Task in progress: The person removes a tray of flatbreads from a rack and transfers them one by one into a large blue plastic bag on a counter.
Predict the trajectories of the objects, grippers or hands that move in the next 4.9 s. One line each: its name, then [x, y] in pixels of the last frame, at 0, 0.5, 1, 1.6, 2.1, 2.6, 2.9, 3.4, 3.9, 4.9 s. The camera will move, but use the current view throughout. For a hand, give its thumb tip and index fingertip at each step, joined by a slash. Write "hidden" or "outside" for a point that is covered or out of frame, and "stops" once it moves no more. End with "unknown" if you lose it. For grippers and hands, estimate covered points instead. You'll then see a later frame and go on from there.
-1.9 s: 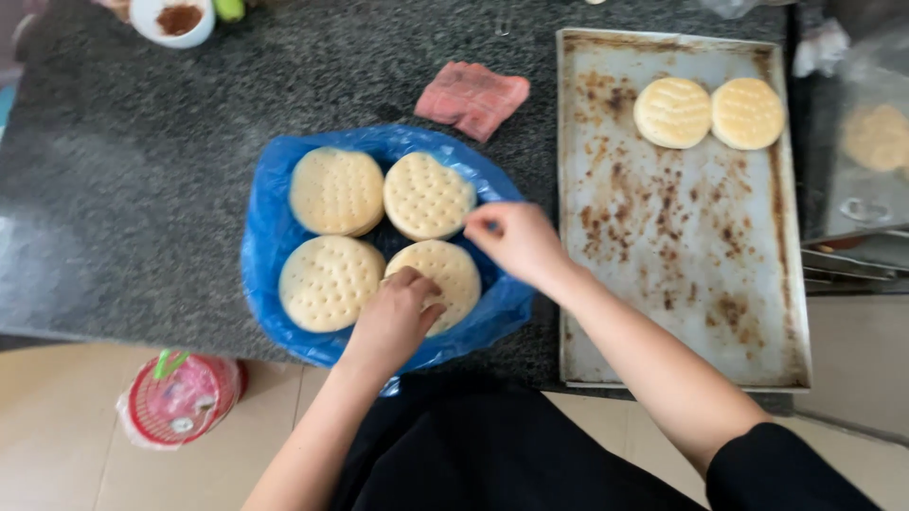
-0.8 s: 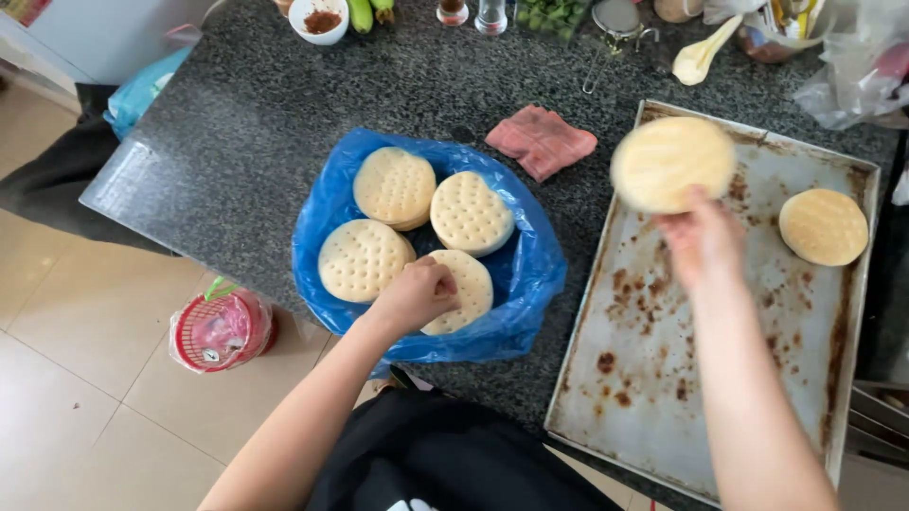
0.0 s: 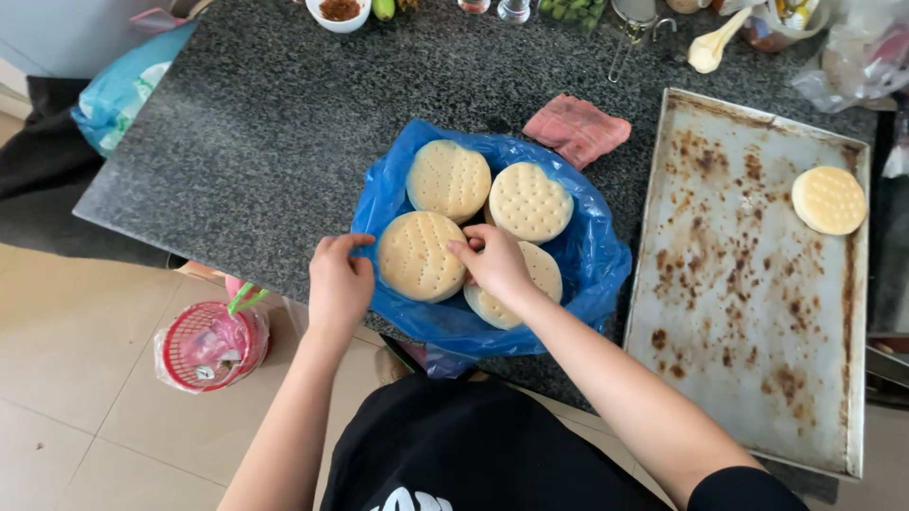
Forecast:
round flatbread: [829, 200] [829, 200] [829, 200] [844, 166] [546, 193] [439, 168] [442, 180] stops
large blue plastic bag: [486, 241] [483, 247] [483, 247] [483, 247] [463, 245] [486, 237] [473, 214] stops
left hand: [357, 261]/[366, 240] [438, 280]/[439, 256] [570, 266]/[566, 240] [522, 267]/[515, 248] [396, 165]/[391, 161] [396, 148]/[397, 135] [450, 190]/[447, 146] [718, 418]/[738, 367] outside outside
right hand: [449, 248]/[454, 246] [585, 232]/[583, 224] [799, 232]/[793, 232] [833, 172]/[831, 178] [579, 194]/[570, 185] [465, 175]/[464, 170] [507, 196]/[512, 189] [898, 484]/[877, 452] outside outside

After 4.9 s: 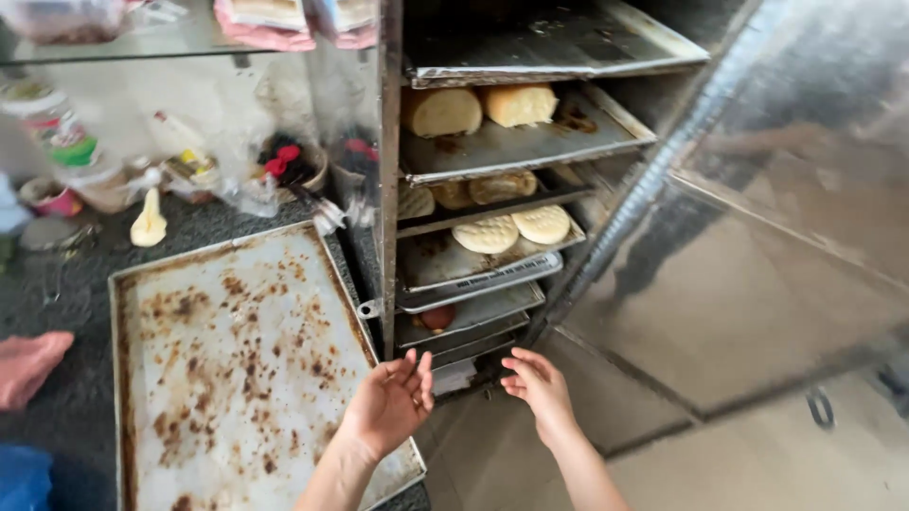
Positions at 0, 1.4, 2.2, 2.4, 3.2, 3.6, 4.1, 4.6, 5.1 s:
metal baking tray of flatbreads: [486, 244] [567, 359] outside outside outside [267, 445] [263, 395] stops
browned round flatbread: hidden [628, 351] outside outside outside [332, 457] [308, 436] [321, 426] [229, 390]
browned round flatbread: hidden [515, 302] outside outside outside [253, 407] [252, 388] [252, 388] [251, 379]
pale round flatbread: hidden [490, 365] outside outside outside [195, 487] [186, 462] stops
browned round flatbread: hidden [592, 291] outside outside [383, 505] [300, 398] [308, 366] stops
browned round flatbread: hidden [480, 257] outside outside [236, 490] [185, 374] [211, 335] stops
golden round flatbread: hidden [456, 304] outside outside outside [162, 423] [178, 386] stops
pale round flatbread: [484, 233] [616, 415] outside outside outside outside [286, 505] stops
golden round flatbread: hidden [565, 351] outside outside outside [270, 463] [263, 431] stops
pale round flatbread: [541, 223] [695, 394] outside outside outside [389, 498] [368, 467] stops
golden round flatbread: hidden [644, 312] outside outside [465, 504] [370, 408] [363, 392] stops
left hand: [401, 365]/[413, 358] outside outside outside outside outside outside [236, 419]/[211, 408] [224, 407]/[226, 404]
right hand: [521, 365]/[515, 356] [605, 490]/[599, 472] outside outside outside outside [307, 424]/[313, 399] [326, 421]/[344, 393] [238, 429]/[226, 406]

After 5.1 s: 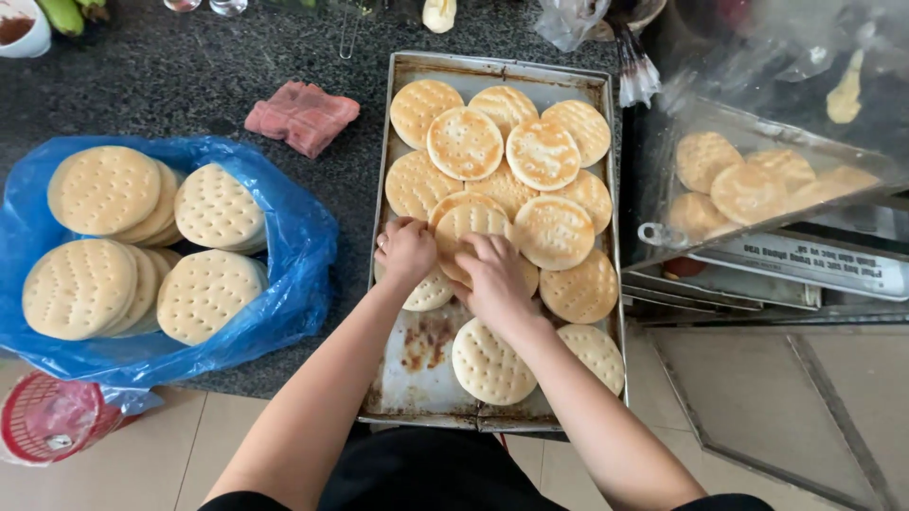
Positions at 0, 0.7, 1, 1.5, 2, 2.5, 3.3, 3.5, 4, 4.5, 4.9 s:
browned round flatbread: [472, 234] [447, 229] [375, 280] [230, 323] [206, 323] [213, 333] stops
browned round flatbread: [463, 216] [439, 229] [370, 274] [253, 321] hidden hidden hidden hidden hidden hidden hidden
pale round flatbread: [420, 280] [420, 280] [420, 280] [420, 280] [420, 280] [420, 280] [377, 254] [239, 245] [220, 229] [195, 233] [211, 223]
large blue plastic bag: [168, 260] [168, 260] [168, 260] [168, 260] [168, 260] [168, 260] [168, 260] [168, 260] [168, 260] [168, 260] [176, 284]
left hand: [428, 231]/[426, 227] [446, 225]/[416, 220] [367, 289]/[352, 254] [144, 425]/[132, 363] [121, 448]/[127, 417] [196, 372]/[180, 317] [129, 298]/[126, 264] [107, 208]/[110, 181] [223, 175]/[242, 151] [247, 181]/[250, 163] [200, 145]/[201, 142]
right hand: [458, 274]/[455, 246] [440, 283]/[465, 184] [372, 324]/[402, 227] [245, 286]/[256, 273] [200, 298]/[237, 271] [289, 290]/[300, 269] [383, 279]/[400, 261] [275, 250]/[281, 239] [229, 222]/[258, 215] [174, 254]/[209, 203] [174, 260]/[176, 214]

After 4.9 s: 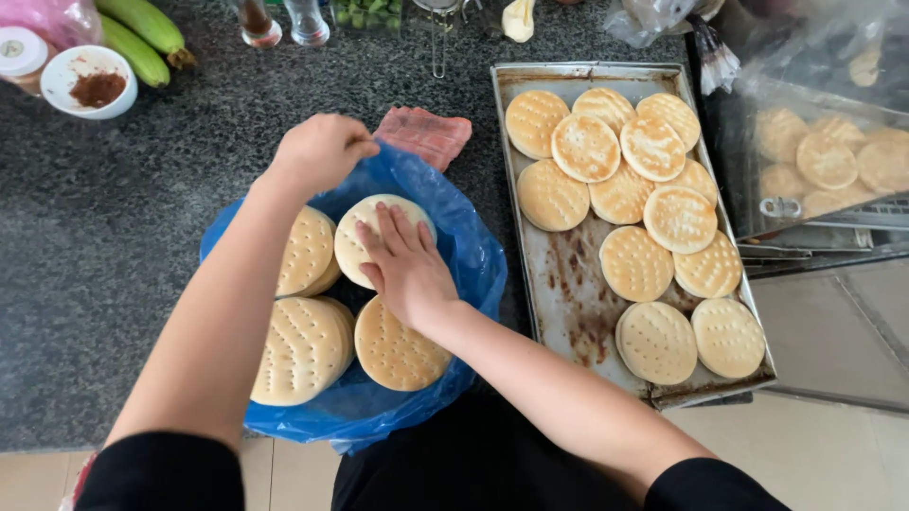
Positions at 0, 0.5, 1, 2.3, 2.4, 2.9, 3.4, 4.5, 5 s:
browned round flatbread: [679, 219] [679, 219] [675, 205] [579, 144] [586, 146] [429, 206] [243, 364] [252, 366] [252, 366]
browned round flatbread: [585, 148] [585, 148] [585, 148] [572, 151] [580, 151] [430, 210] hidden hidden hidden
golden round flatbread: [552, 194] [552, 194] [552, 194] [552, 194] [552, 194] [552, 194] [552, 194] [552, 194] [519, 139]
large blue plastic bag: [358, 291] [349, 285] [349, 285] [349, 285] [349, 285] [349, 285] [328, 317] [335, 331] [345, 300]
left hand: [375, 156]/[368, 153] [421, 224]/[417, 189] [435, 248]/[412, 198] [416, 240]/[412, 209] [403, 255]/[399, 227] [221, 365]/[166, 370] [173, 400]/[174, 408] [379, 357]/[381, 354] [227, 247]/[199, 225]
right hand: [365, 267]/[362, 223] [478, 239]/[470, 223] [640, 223]/[676, 195] [565, 165]/[603, 119] [571, 167]/[605, 121] [448, 199]/[451, 162] [241, 355]/[254, 301] [560, 216]/[552, 214] [527, 155]/[524, 151]

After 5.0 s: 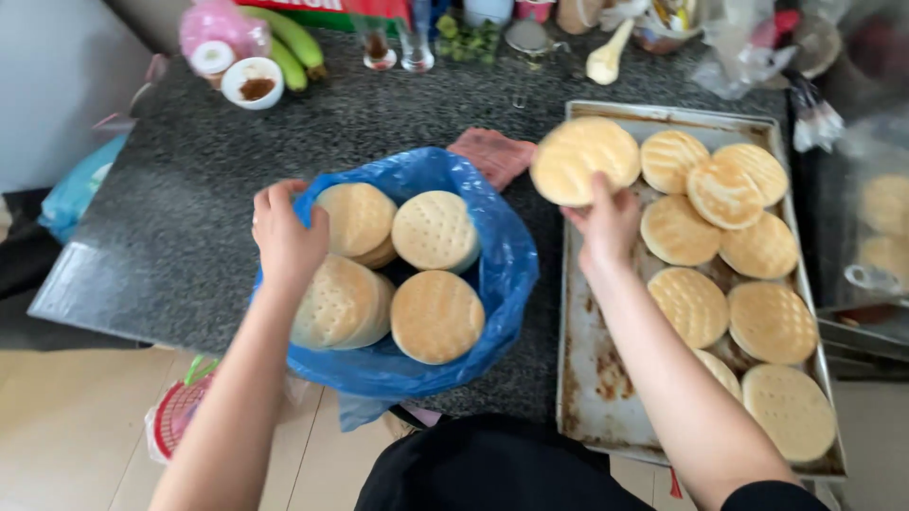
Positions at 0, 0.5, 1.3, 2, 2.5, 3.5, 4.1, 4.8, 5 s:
golden round flatbread: [585, 162] [340, 207] [319, 198] [330, 223] stops
pale round flatbread: [717, 376] [717, 376] [717, 376] [717, 376] [717, 376] [619, 333] [411, 334] [403, 328] [415, 332]
large blue plastic bag: [398, 273] [394, 261] [372, 280] stops
left hand: [317, 209]/[301, 187] [294, 187]/[285, 188] [302, 216]/[272, 170] [317, 253]/[299, 205] [532, 312]/[543, 269] [514, 324]/[521, 297] [413, 352]/[408, 309] [435, 354]/[418, 301] [443, 353]/[426, 299]
right hand: [591, 178]/[591, 177] [358, 190]/[372, 179] [319, 246]/[310, 208] [368, 236]/[361, 219] [705, 328]/[726, 327] [619, 315]/[644, 292] [441, 309]/[455, 278] [435, 319]/[456, 292] [466, 317]/[470, 296]

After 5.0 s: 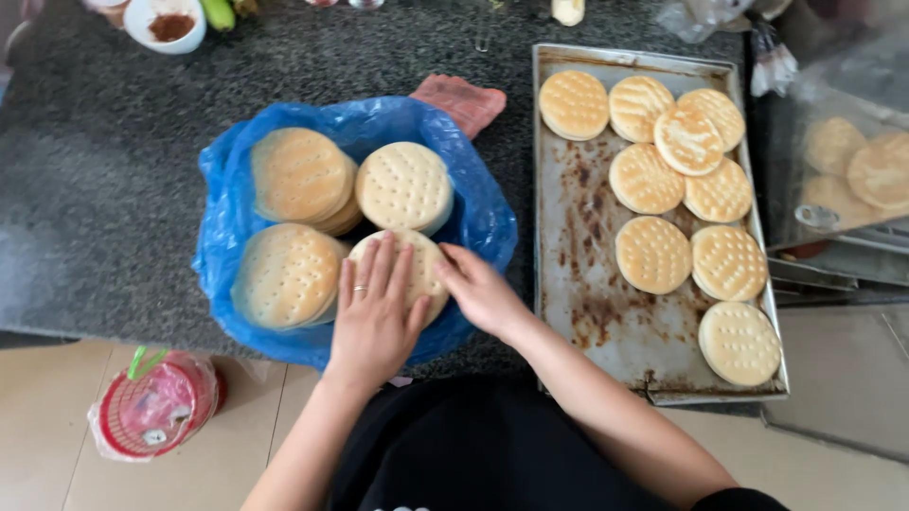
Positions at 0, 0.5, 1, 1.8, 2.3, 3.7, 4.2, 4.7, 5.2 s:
golden round flatbread: [653, 254] [653, 248] [627, 214] [385, 171] [400, 166] stops
pale round flatbread: [739, 342] [739, 342] [739, 342] [739, 342] [739, 342] [276, 161] [268, 157] [330, 160] [330, 160]
golden round flatbread: [729, 263] [729, 263] [729, 263] [729, 263] [729, 263] [729, 263] [729, 263] [729, 263] [731, 238]
left hand: [427, 297]/[405, 244] [435, 297]/[414, 242] [435, 293]/[415, 240] [421, 228]/[398, 185] [509, 237]/[502, 190] [206, 141]/[199, 139] [260, 155]/[234, 127] [350, 188]/[298, 133] [416, 213]/[394, 167]
right hand: [443, 261]/[444, 241] [670, 255]/[672, 255] [637, 224]/[646, 218] [425, 177]/[437, 163] [684, 291]/[676, 291] [311, 131]/[312, 132] [295, 143]/[306, 118] [650, 234]/[652, 228] [727, 238]/[717, 238]

